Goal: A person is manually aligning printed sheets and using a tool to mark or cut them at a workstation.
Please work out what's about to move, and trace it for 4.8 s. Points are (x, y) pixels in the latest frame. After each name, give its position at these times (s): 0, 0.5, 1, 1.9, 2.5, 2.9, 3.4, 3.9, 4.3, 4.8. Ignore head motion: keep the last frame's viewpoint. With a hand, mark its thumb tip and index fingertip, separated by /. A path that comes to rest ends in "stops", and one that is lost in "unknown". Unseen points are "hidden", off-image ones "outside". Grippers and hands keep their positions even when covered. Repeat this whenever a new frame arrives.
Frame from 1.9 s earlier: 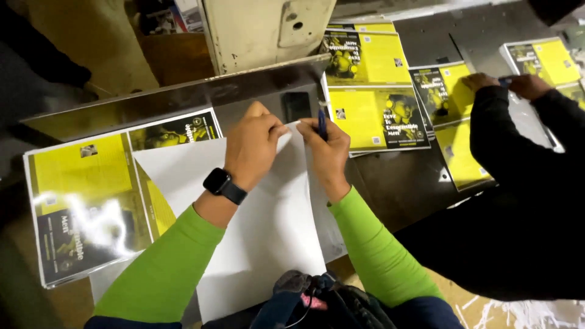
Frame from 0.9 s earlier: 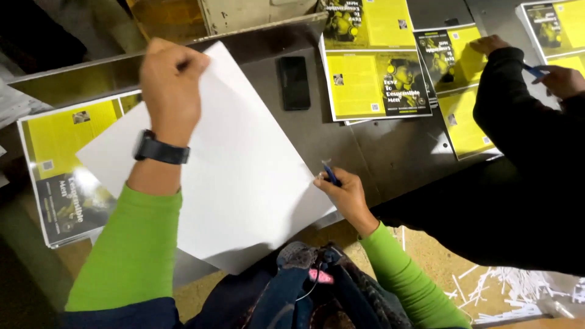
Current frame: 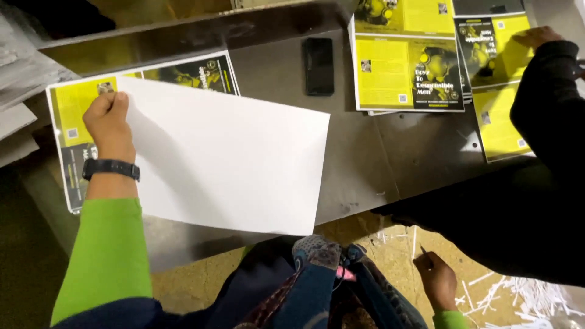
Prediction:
blue craft knife: (425, 256) (355, 182) (345, 153) (332, 179) (307, 206) (304, 206) (312, 203) (334, 201) (345, 195) (346, 198)
yellow printed sheet with white back: (224, 155) (217, 153) (210, 139) (218, 160) (219, 170) (218, 173) (218, 172) (218, 172) (220, 160) (223, 148)
left hand: (125, 96)/(126, 99) (104, 102)/(104, 103) (98, 128)/(94, 120) (275, 213)/(286, 195) (268, 212)/(280, 202) (269, 215)/(284, 204) (268, 215)/(284, 204) (266, 215)/(282, 203) (197, 190)/(168, 167) (189, 220)/(144, 206)
right hand: (415, 260)/(418, 260) (337, 189)/(343, 167) (328, 161)/(336, 160) (328, 184)/(329, 171) (312, 207)/(306, 206) (311, 207)/(304, 207) (317, 205)/(314, 206) (341, 202)/(333, 201) (339, 208)/(334, 197) (337, 208)/(336, 200)

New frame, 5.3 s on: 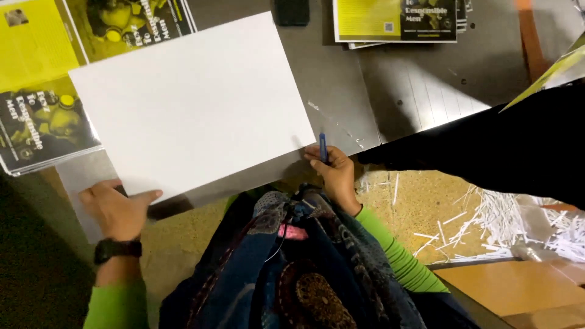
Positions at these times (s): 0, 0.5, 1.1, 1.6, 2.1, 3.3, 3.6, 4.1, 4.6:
blue craft knife: (323, 150) (336, 154) (320, 164) (303, 186) (306, 191) (296, 182) (319, 170) (307, 171) (310, 167)
yellow printed sheet with white back: (194, 108) (206, 115) (206, 109) (201, 115) (200, 116) (196, 125) (195, 126) (194, 125) (194, 134)
left hand: (160, 193)/(119, 185) (272, 182)/(285, 136) (277, 186)/(289, 141) (271, 188)/(286, 149) (271, 177)/(287, 148) (260, 179)/(270, 165) (243, 194)/(244, 182) (121, 223)/(131, 219) (103, 196)/(81, 176)
right hand: (312, 161)/(311, 150) (326, 164)/(330, 147) (320, 170)/(315, 157) (306, 192)/(306, 180) (309, 184)/(311, 183) (297, 177)/(297, 170) (314, 170)/(308, 160) (311, 176)/(304, 158) (303, 177)/(301, 158)

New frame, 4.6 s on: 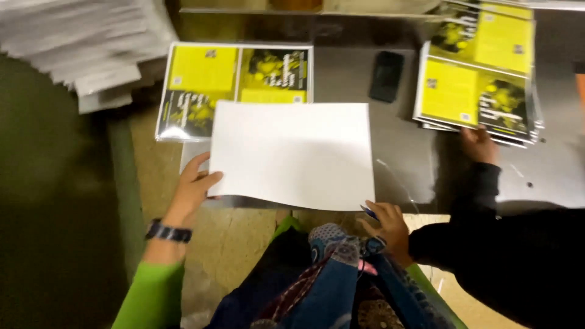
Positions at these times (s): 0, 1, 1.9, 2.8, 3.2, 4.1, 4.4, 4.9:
blue craft knife: (370, 213) (455, 203) (507, 211) (402, 186) (454, 269) (452, 257) (452, 255) (452, 250)
yellow printed sheet with white back: (292, 154) (322, 111) (466, 89) (469, 73) stops
left hand: (219, 172)/(209, 156) (286, 115)/(281, 99) (349, 94)/(370, 72) (296, 147)/(304, 126) (259, 142)/(263, 122) (185, 135)/(166, 130) (179, 131)/(164, 124) (161, 124)/(153, 120)
right hand: (360, 221)/(365, 202) (428, 193)/(437, 191) (488, 190)/(494, 195) (416, 185)/(404, 164) (459, 267)/(448, 260) (443, 254)/(441, 256) (421, 247)/(422, 249) (344, 207)/(347, 208)

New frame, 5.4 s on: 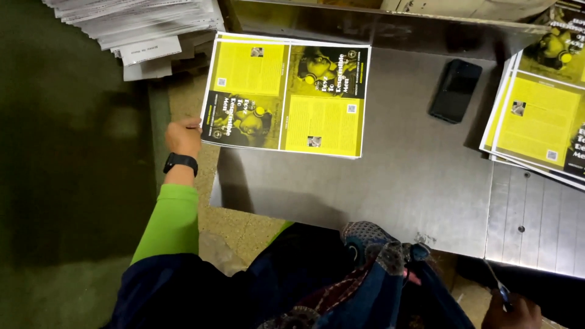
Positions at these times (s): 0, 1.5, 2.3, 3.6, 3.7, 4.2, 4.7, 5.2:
blue craft knife: (504, 294) (481, 308) (483, 280) (443, 228) (451, 240) outside outside (558, 296)
yellow printed sheet with white back: (285, 94) (294, 98) (318, 111) (371, 141) (373, 144) (377, 147) (336, 148) (350, 157)
left hand: (193, 131)/(202, 123) (215, 136)/(200, 126) (239, 135)/(233, 134) (381, 184)/(397, 156) (380, 177)/(395, 153) (432, 84)/(448, 59) (398, 78)/(393, 71) (405, 82)/(411, 72)
right hand: (501, 292)/(506, 292) (475, 313)/(473, 310) (480, 278)/(491, 265) (414, 223)/(418, 231) (420, 232)/(425, 239) outside/(542, 325) outside (550, 301)/(543, 285)

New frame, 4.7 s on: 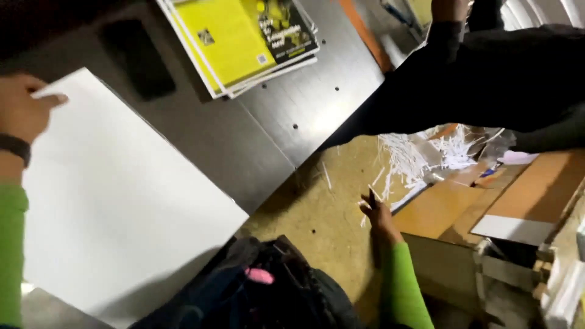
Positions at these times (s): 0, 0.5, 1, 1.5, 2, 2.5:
blue craft knife: (372, 198) (336, 164) (308, 178) (364, 185) (363, 225) (351, 232)
yellow printed sheet with white back: (114, 206) (136, 201) (90, 198) stops
left hand: (68, 102)/(51, 100) (71, 109)/(61, 97) (284, 190)/(278, 148) (308, 195)/(311, 181) (314, 201)/(340, 185) (330, 209)/(329, 182)
right hand: (364, 205)/(364, 190) (336, 172)/(326, 166) (295, 170)/(279, 161) (355, 188)/(349, 178) (358, 229)/(350, 227) (350, 231)/(342, 231)

